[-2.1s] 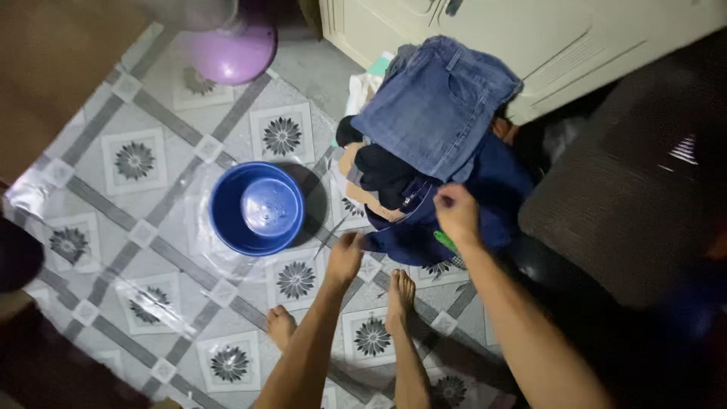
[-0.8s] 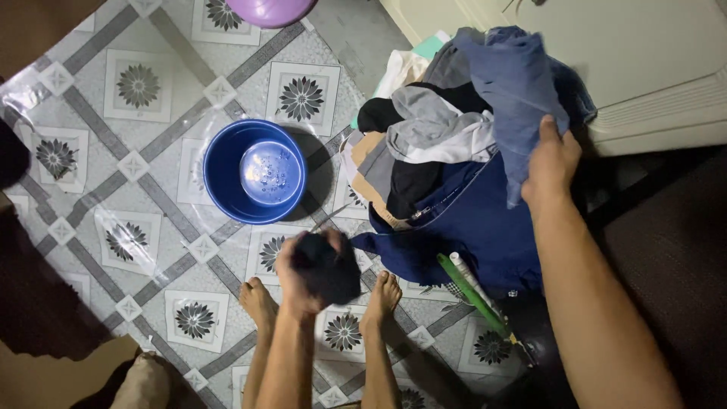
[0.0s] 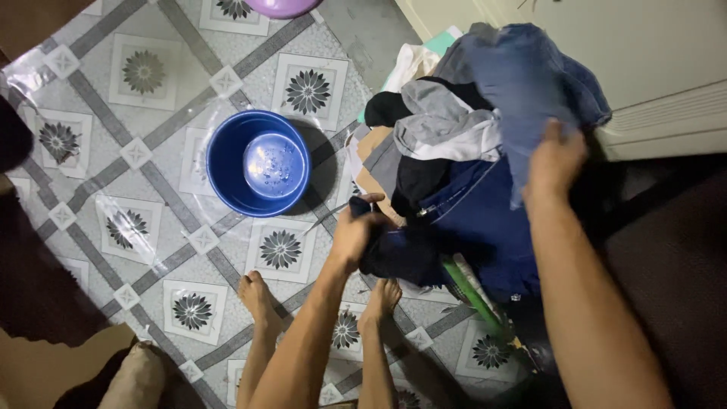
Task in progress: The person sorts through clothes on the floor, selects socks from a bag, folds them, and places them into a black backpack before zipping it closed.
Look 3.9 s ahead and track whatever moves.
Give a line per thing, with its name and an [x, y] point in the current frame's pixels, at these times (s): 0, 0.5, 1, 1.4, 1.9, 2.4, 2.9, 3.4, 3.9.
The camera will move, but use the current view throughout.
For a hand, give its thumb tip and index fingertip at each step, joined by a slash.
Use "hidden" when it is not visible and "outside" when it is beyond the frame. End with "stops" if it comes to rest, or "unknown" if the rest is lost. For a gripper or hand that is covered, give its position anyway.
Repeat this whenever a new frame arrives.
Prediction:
blue denim shorts: [534, 91] [546, 93] [512, 83] [518, 82] [544, 67] [539, 66] [524, 69] [535, 75] [533, 69]
black cloth: [394, 250] [425, 198] [497, 155] [501, 150] [534, 147] [528, 148] [517, 160] [547, 176] [524, 155]
grey and white sock: [432, 100] [432, 100] [432, 100] [432, 100] [431, 121] [340, 196] [340, 196] [329, 183] [355, 185]
grey and white sock: [457, 139] [457, 139] [465, 135] [471, 132] [511, 125] [498, 127] [496, 124] [521, 131] [495, 128]
pair of black socks: [386, 109] [386, 109] [386, 109] [386, 109] [386, 109] [386, 109] [386, 109] [335, 155] [354, 97]
left hand: [381, 219]/[384, 202] [423, 152]/[392, 141] [484, 111]/[461, 118] [429, 172]/[435, 170] [396, 195]/[393, 184] [410, 197]/[424, 209] [327, 238]/[328, 248] [360, 202]/[344, 184] [335, 214]/[330, 200]
right hand: [555, 118]/[561, 120] [575, 130]/[568, 125] [510, 138]/[527, 98] [490, 145]/[523, 117] [538, 121]/[587, 98] [537, 123]/[591, 105] [508, 147]/[535, 132] [381, 249]/[386, 253] [522, 141]/[545, 139]

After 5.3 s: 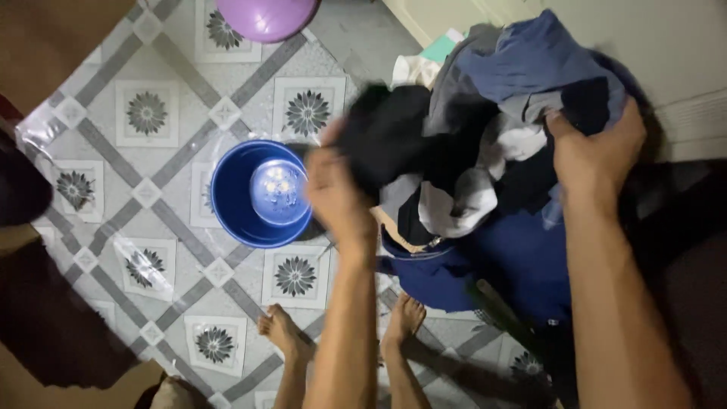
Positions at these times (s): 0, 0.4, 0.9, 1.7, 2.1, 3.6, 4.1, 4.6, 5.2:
blue denim shorts: [540, 62] [545, 51] [533, 58] [541, 64] [531, 66] [526, 104] stops
black cloth: [545, 153] [558, 146] [570, 112] [565, 142] [571, 131] hidden hidden hidden hidden
grey and white sock: [454, 204] [485, 200] [519, 160] [456, 183] [557, 250] outside outside outside [433, 212]
grey and white sock: [517, 134] [520, 128] [523, 124] [457, 113] [462, 138] [272, 356] outside [234, 403] [476, 127]
pair of black socks: [386, 136] hidden hidden [445, 238] hidden outside outside outside outside
left hand: [341, 156]/[352, 146] [462, 231]/[433, 177] [512, 158]/[502, 131] [469, 179]/[417, 141] [518, 222]/[504, 206] [246, 349]/[268, 342] outside outside outside
right hand: [551, 116]/[599, 85] [557, 105]/[605, 78] [550, 112]/[593, 90] [579, 97]/[611, 86] [572, 98]/[595, 85] [318, 299]/[335, 253] outside [242, 398]/[253, 380] [457, 186]/[471, 145]

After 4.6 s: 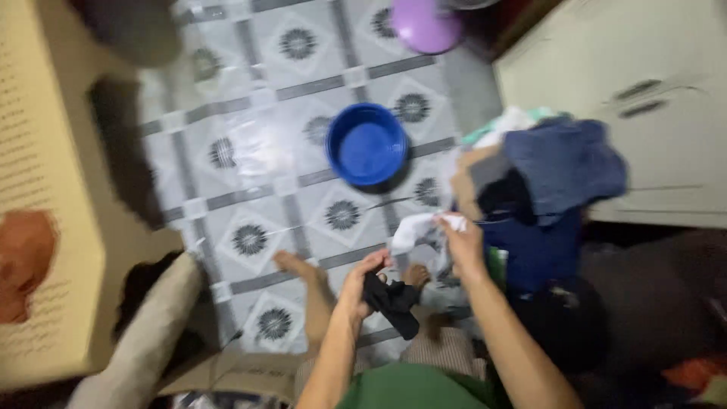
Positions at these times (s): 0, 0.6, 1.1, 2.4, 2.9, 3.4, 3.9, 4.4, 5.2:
grey and white sock: [437, 256] [548, 174] hidden hidden hidden hidden hidden hidden hidden
grey and white sock: [420, 228] [561, 163] hidden hidden hidden hidden hidden hidden hidden
pair of black socks: [392, 301] [384, 327] [366, 337] [103, 190] outside stops
left hand: [380, 256]/[388, 249] [378, 300]/[397, 303] [320, 400]/[338, 394] outside outside outside outside outside outside
right hand: [435, 224]/[438, 220] [536, 188]/[552, 172] [370, 329]/[363, 319] outside outside outside outside outside outside

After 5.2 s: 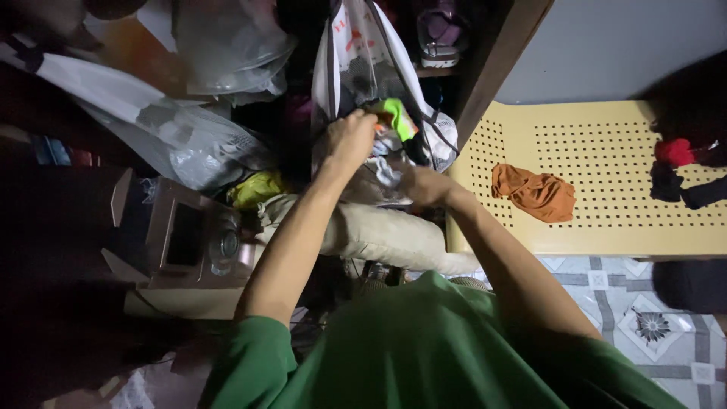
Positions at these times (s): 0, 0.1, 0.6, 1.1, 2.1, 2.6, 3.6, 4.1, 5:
white sock: hidden hidden [407, 120] [371, 91] [367, 127] [367, 123] [369, 119] [366, 118] [435, 175]
white sock: hidden hidden hidden hidden hidden hidden hidden [424, 125] [499, 199]
neon green and orange cloth: [393, 118] [390, 125] [388, 96] [401, 109] [395, 132] [368, 107] [379, 118] [374, 124] [365, 135]
left hand: [371, 133]/[374, 118] [363, 120]/[364, 117] [359, 127]/[362, 121] [388, 125]/[393, 122] [369, 128]/[386, 130] [362, 107]/[367, 117] [373, 138]/[353, 126] [364, 132]/[344, 121] [450, 189]/[446, 182]
right hand: [407, 187]/[394, 163] [407, 167]/[401, 150] [412, 128]/[410, 124] [443, 66]/[442, 30] [394, 183]/[384, 171] [423, 145]/[443, 128] [401, 171]/[407, 157] [420, 142]/[424, 135] [539, 175]/[529, 172]

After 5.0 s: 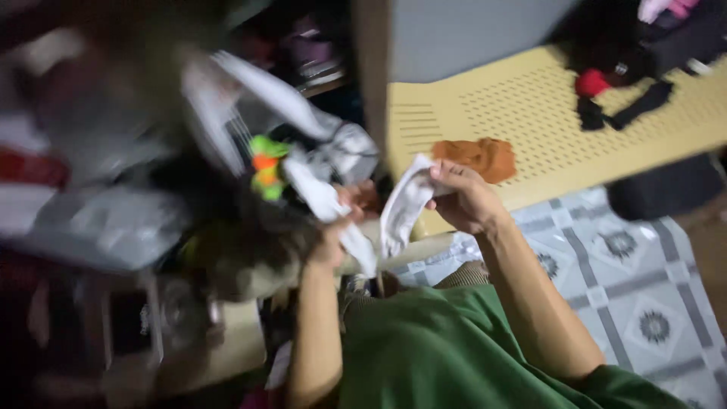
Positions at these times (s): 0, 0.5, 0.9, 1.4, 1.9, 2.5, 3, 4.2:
white sock: [327, 207] [603, 182] [702, 169] [695, 121] [590, 113] [682, 114] stops
white sock: [404, 204] [661, 191] outside outside [601, 144] [623, 168] [636, 154] [620, 121]
left hand: [352, 212]/[350, 203] [599, 153]/[612, 157] outside/[708, 185] [720, 130]/[706, 132] [597, 122]/[585, 120] [633, 132]/[640, 126] [617, 143]/[617, 139] [620, 117]/[625, 112]
right hand: [432, 171]/[423, 170] [675, 174]/[662, 162] outside outside [612, 147]/[613, 150] [605, 165]/[612, 164] [620, 145]/[618, 147] [630, 120]/[635, 119]

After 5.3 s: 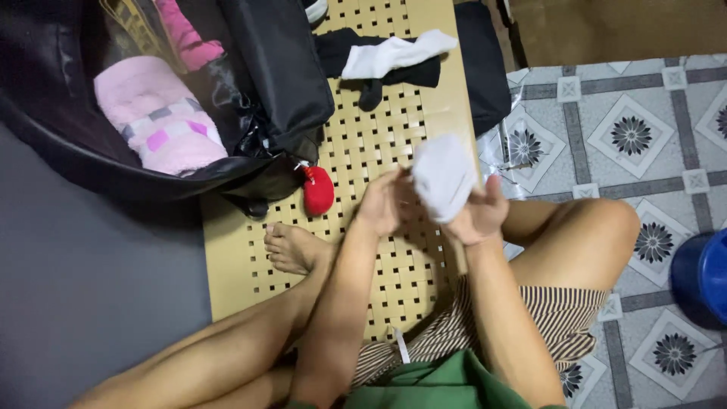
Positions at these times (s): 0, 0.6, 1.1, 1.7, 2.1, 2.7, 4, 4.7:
white sock: [443, 176] [418, 177] [335, 159] [389, 151] [382, 169] [428, 184] [412, 200] [389, 179]
left hand: [396, 169]/[417, 178] [356, 153]/[366, 153] [320, 151]/[328, 142] [381, 201]/[377, 194] [373, 198]/[366, 191] [416, 187]/[407, 184] [399, 211]/[400, 194] [348, 170]/[345, 171]
right hand: [494, 174]/[436, 155] [469, 172]/[469, 182] [527, 154]/[524, 166] [461, 162]/[454, 164] [402, 145]/[413, 128] [444, 178]/[459, 173] [430, 193]/[430, 183] [444, 166]/[452, 164]

